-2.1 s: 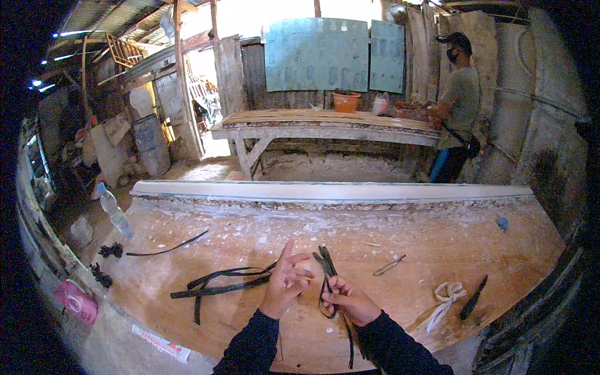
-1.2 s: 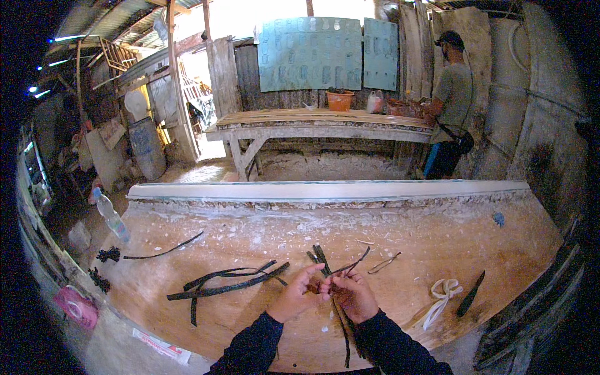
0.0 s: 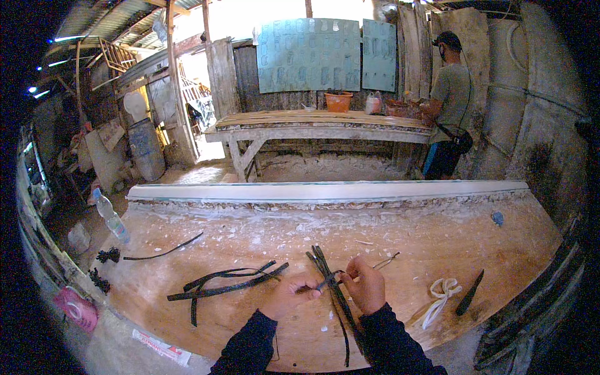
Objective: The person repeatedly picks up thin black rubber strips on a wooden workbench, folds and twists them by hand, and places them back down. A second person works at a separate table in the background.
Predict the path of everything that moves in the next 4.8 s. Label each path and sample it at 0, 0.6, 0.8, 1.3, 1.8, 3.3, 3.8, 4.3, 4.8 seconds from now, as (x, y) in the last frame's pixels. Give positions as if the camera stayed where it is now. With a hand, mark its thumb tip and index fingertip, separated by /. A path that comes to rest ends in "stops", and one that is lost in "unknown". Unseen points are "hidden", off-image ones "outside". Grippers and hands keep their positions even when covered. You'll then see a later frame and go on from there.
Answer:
thin black strip: (327, 280) (333, 286) (317, 279) (305, 298) (322, 282) (321, 280) (337, 290) (311, 282) (311, 290)
left hand: (319, 293)/(317, 290) (324, 296)/(318, 293) (303, 276)/(296, 275) (293, 274)/(293, 269) (315, 293)/(312, 289) (309, 288)/(308, 284) (329, 316)/(326, 309) (294, 271)/(292, 269) (298, 275)/(299, 273)
right hand: (345, 276)/(351, 272) (357, 267)/(352, 261) (331, 285)/(338, 281) (322, 317)/(314, 313) (330, 291)/(340, 289) (328, 290)/(337, 288) (349, 269)/(347, 265) (325, 295)/(324, 290) (319, 311)/(323, 305)

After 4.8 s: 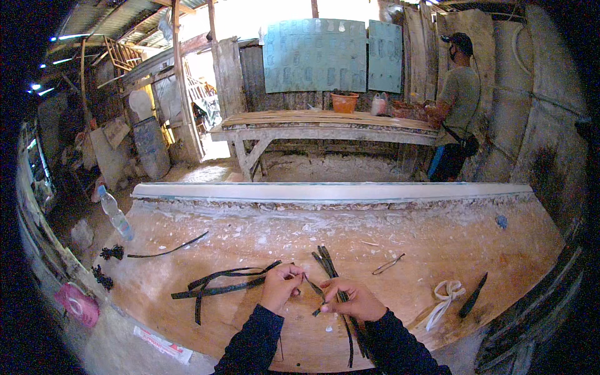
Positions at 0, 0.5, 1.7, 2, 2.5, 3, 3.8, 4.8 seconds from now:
thin black strip: (316, 291) (351, 282) (325, 280) (351, 286) (307, 282) (310, 293) (345, 274) (341, 286)
left hand: (303, 275)/(304, 273) (341, 305)/(337, 301) (321, 288)/(320, 286) (340, 312)/(336, 311) (290, 266)/(289, 268) (307, 277)/(309, 276) (328, 288)/(322, 289) (327, 291)/(327, 289)
right hand: (324, 311)/(328, 305) (357, 264)/(357, 259) (339, 284)/(349, 283) (351, 268)/(350, 263) (318, 300)/(316, 293) (314, 314)/(312, 307) (358, 264)/(356, 260) (346, 277)/(349, 276)

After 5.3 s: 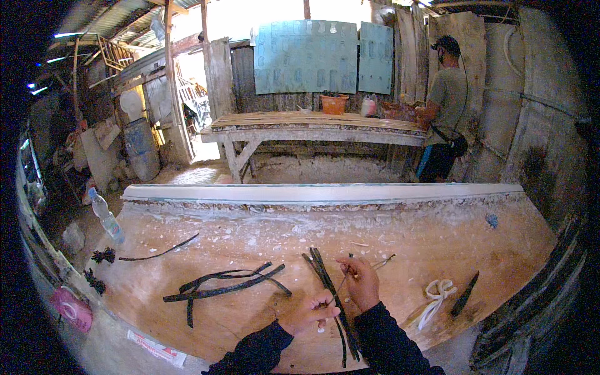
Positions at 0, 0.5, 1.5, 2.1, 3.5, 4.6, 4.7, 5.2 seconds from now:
thin black strip: (341, 283) (307, 275) (349, 264) (349, 273) stops
thin black strip: (334, 295) (334, 295) (334, 295) (328, 290) (340, 264) (329, 253) (322, 257) (322, 259)
left hand: (338, 308)/(334, 310) (289, 270)/(290, 273) (297, 274)/(296, 262) (307, 286)/(312, 272) (285, 279)/(287, 277) (309, 283)/(310, 282) stops
right hand: (343, 268)/(343, 263) (328, 282)/(329, 281) (362, 273)/(367, 273) (331, 297)/(338, 294) (393, 248)/(386, 248) (318, 287)/(319, 284) stops

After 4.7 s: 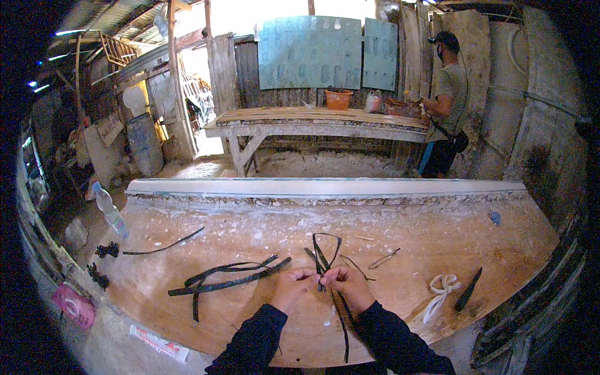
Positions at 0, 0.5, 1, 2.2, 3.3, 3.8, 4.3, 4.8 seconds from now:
thin black strip: (329, 249) (329, 251) (299, 273) (294, 256) (290, 250) (317, 247) (327, 249) (345, 257)
left hand: (316, 278)/(316, 276) (317, 279)/(316, 277) (296, 263)/(290, 250) (309, 269)/(309, 272) (312, 270)/(310, 272) (319, 278)/(309, 276) (317, 276)/(316, 276) (316, 279)/(316, 274)

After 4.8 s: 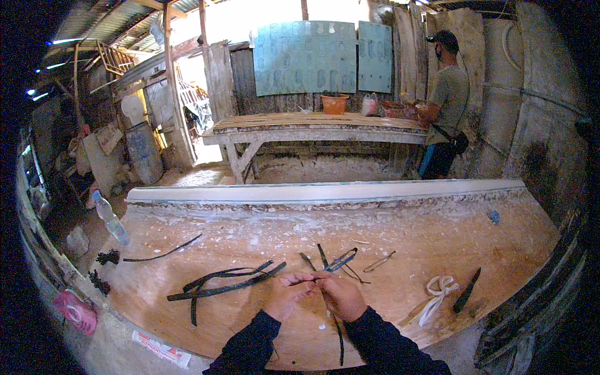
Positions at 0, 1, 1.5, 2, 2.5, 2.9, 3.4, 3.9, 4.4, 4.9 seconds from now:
thin black strip: (339, 262) (319, 282) (318, 279) (320, 282) (317, 287) (318, 282) (316, 281) (315, 283) (318, 291) (321, 293)

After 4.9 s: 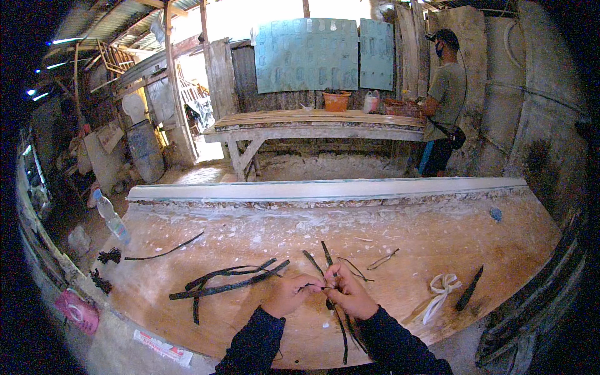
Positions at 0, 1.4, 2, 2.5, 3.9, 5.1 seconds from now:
thin black strip: (324, 291) (328, 271) (312, 279) (344, 287) (340, 281) (343, 282)
left hand: (315, 286)/(319, 283) (314, 280)/(314, 277) (298, 272)/(295, 270) (332, 310)/(326, 305) (326, 304)/(322, 300) (329, 308)/(327, 303)
right hand: (324, 293)/(327, 281) (342, 267)/(354, 247) (330, 291)/(327, 286) (348, 266)/(350, 254) (347, 263)/(352, 257) (348, 265)/(351, 260)

